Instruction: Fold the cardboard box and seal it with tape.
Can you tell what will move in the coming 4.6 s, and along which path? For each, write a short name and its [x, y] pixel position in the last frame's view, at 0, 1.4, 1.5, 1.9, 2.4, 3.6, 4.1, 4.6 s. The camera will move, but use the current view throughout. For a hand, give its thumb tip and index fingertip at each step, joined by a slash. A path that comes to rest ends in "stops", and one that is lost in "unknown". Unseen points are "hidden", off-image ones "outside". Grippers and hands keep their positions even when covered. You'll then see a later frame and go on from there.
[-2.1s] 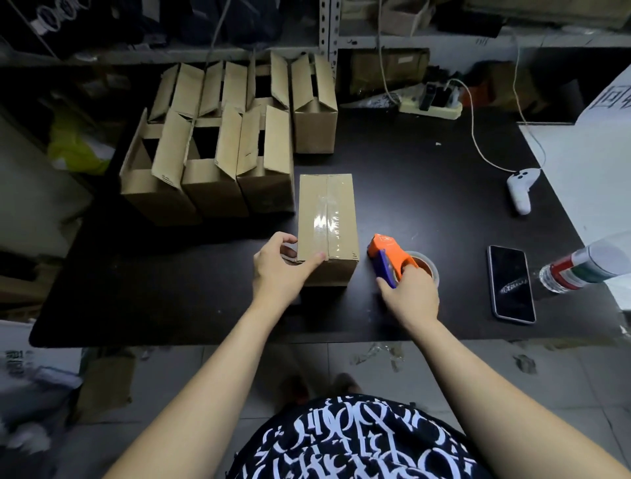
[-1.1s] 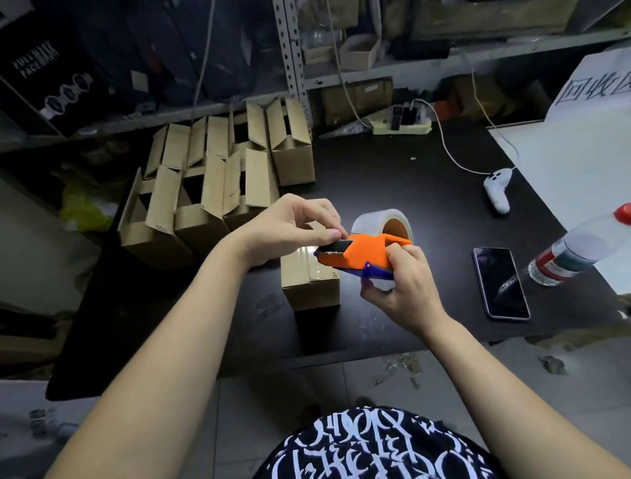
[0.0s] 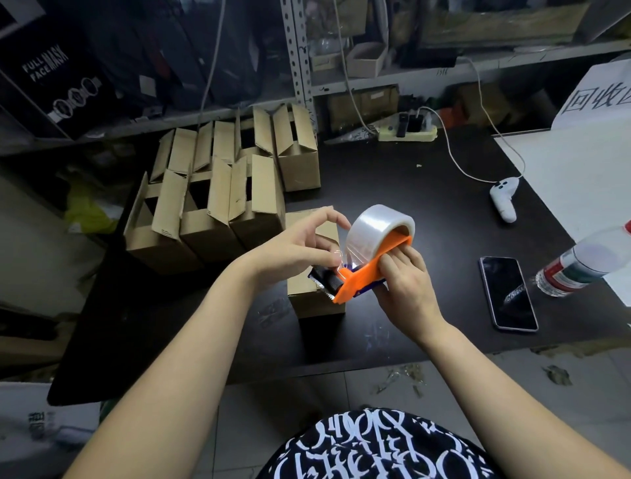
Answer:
orange and blue tape dispenser: [367, 257] [358, 271] [354, 276] [361, 273] [360, 271] [344, 280] [338, 282] [343, 277]
left hand: [337, 262]/[346, 232] [322, 299]/[340, 271] [320, 304]/[336, 278] [329, 285]/[339, 275] [322, 280]/[331, 266] [323, 259]/[327, 263] [300, 262]/[324, 253] [318, 257]/[324, 255]
right hand: [373, 267]/[377, 266] [366, 280]/[370, 284] [366, 282]/[368, 287] [368, 287]/[373, 287] [359, 296]/[369, 288] [333, 305]/[356, 287] [330, 307]/[350, 292] [334, 301]/[354, 287]

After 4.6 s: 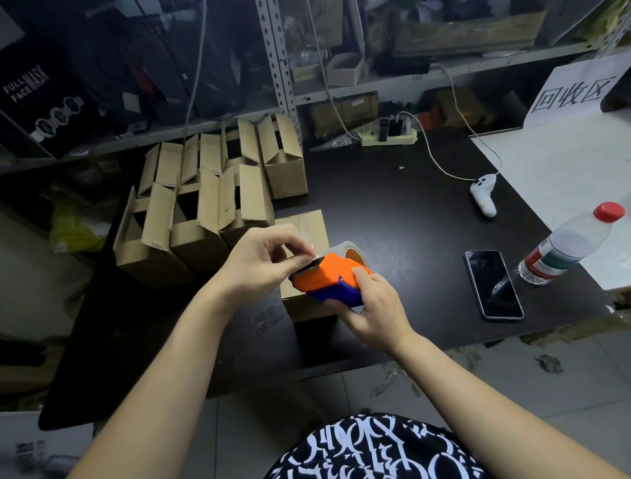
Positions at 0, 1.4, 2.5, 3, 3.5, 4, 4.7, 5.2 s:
orange and blue tape dispenser: [333, 276] [363, 274] [379, 267] [383, 278] [321, 265] stops
strip of clear tape: hidden hidden [347, 226] [305, 225] [289, 250] [292, 272] [309, 293] [309, 291]
left hand: [308, 258]/[314, 256] [308, 225]/[306, 222] [332, 225]/[329, 223] [290, 210]/[290, 209] [275, 226]/[276, 224] [251, 253]/[254, 250] [259, 282]/[259, 279] [262, 285]/[261, 284]
right hand: [327, 300]/[345, 286] [352, 296]/[376, 291] [380, 251]/[389, 279] [376, 286]/[393, 293] [298, 264]/[296, 267] [331, 285]/[337, 287] [351, 273]/[355, 277] [351, 272]/[355, 277]

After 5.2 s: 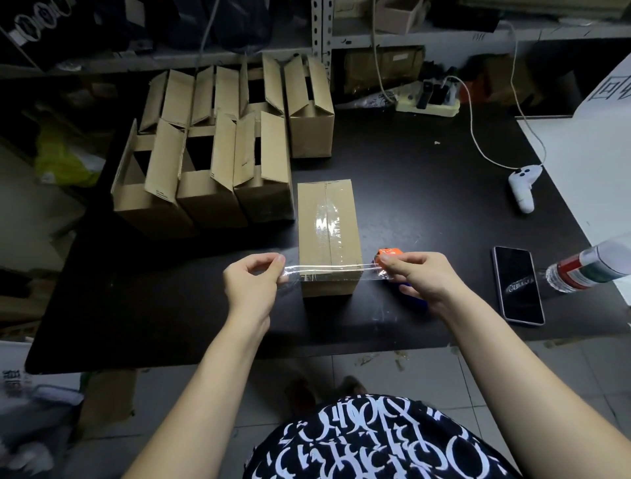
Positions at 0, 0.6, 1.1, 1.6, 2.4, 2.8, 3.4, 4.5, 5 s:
strip of clear tape: [331, 271] [330, 278] [331, 276] [337, 271] [339, 269] [338, 266] [339, 262] [334, 256] [335, 255]
left hand: [280, 257]/[279, 256] [295, 269]/[295, 268] [292, 275]/[295, 268] [308, 277]/[313, 265] [313, 273]/[315, 276] [319, 276]/[309, 273] [316, 277]/[307, 248] [306, 262]/[303, 250] [305, 274]/[305, 267]
right hand: [379, 256]/[382, 262] [360, 268]/[359, 274] [367, 274]/[369, 268] [364, 276]/[362, 261] [366, 265]/[363, 263] [362, 271]/[365, 263] [365, 271]/[369, 245] [361, 265]/[353, 254] [358, 274]/[359, 265]

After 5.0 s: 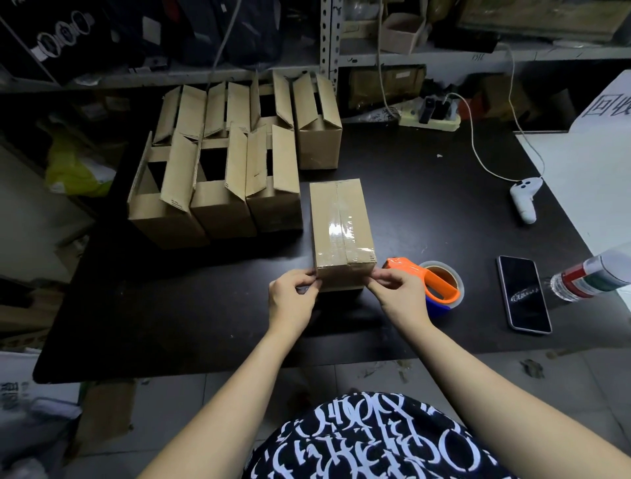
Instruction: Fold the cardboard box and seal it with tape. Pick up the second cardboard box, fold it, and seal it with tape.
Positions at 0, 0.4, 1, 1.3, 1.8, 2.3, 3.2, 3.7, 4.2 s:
small brown cardboard box: [342, 233] [342, 231] [341, 227] [339, 223] [341, 213] [370, 186] [457, 138] stops
left hand: [316, 282]/[315, 275] [316, 280]/[315, 271] [327, 272]/[300, 246] [349, 257]/[313, 229] [335, 248]/[322, 225] [351, 205]/[342, 190] [455, 139]/[442, 142] [351, 115]/[343, 104] [314, 129]/[313, 116]
right hand: [368, 282]/[369, 273] [370, 276]/[372, 268] [367, 273]/[370, 268] [356, 265]/[366, 249] [354, 250]/[363, 231] [383, 209]/[387, 204] [480, 143]/[479, 143] [392, 128]/[396, 117] [336, 132]/[345, 116]

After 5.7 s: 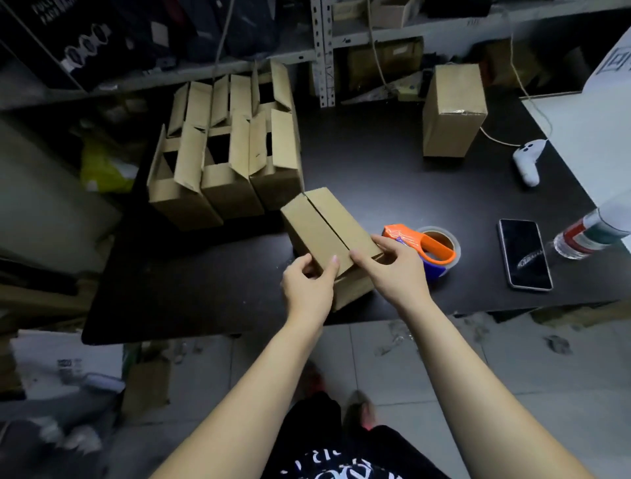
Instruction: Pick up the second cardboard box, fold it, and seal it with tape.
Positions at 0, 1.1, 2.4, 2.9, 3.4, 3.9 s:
orange and blue tape dispenser: [424, 247] [424, 247] [426, 239] [410, 182] [364, 188] [354, 196]
small brown cardboard box: [333, 245] [343, 245] [348, 237] [347, 239] [339, 248] [339, 248]
left hand: [337, 255]/[323, 253] [302, 240]/[305, 217] [317, 236]/[312, 218] [322, 246]/[316, 220] [332, 142]/[346, 144] [326, 153]/[329, 154]
right hand: [351, 252]/[366, 236] [392, 228]/[401, 213] [402, 254]/[419, 248] [398, 194]/[419, 200] [346, 217]/[377, 200] [339, 230]/[365, 196]

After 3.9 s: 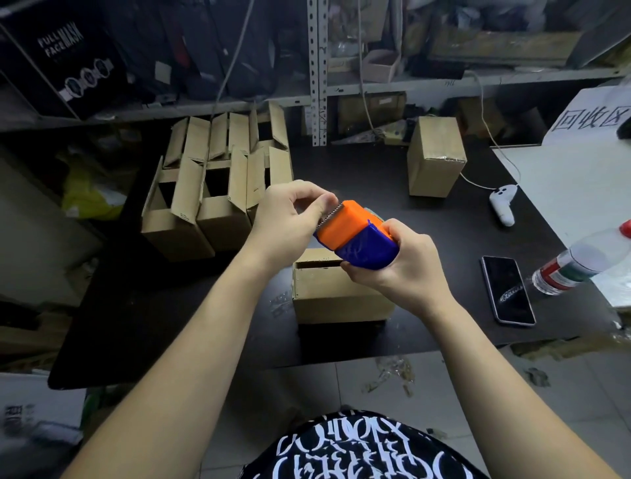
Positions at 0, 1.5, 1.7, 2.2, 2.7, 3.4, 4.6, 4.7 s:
orange and blue tape dispenser: [357, 235] [376, 233] [376, 234] [369, 230] [364, 251] [366, 252] [359, 249] [365, 251]
left hand: [333, 195]/[335, 196] [287, 236]/[274, 196] [309, 271]/[291, 214] [316, 277]/[290, 223] [317, 280]/[283, 228] [277, 266]/[278, 265] [313, 282]/[296, 256] [313, 284]/[299, 258]
right hand: [342, 268]/[367, 235] [380, 267]/[395, 240] [380, 269]/[395, 234] [372, 256]/[383, 225] [361, 256]/[382, 251] [360, 258]/[383, 252] [364, 251]/[372, 227] [370, 256]/[372, 230]

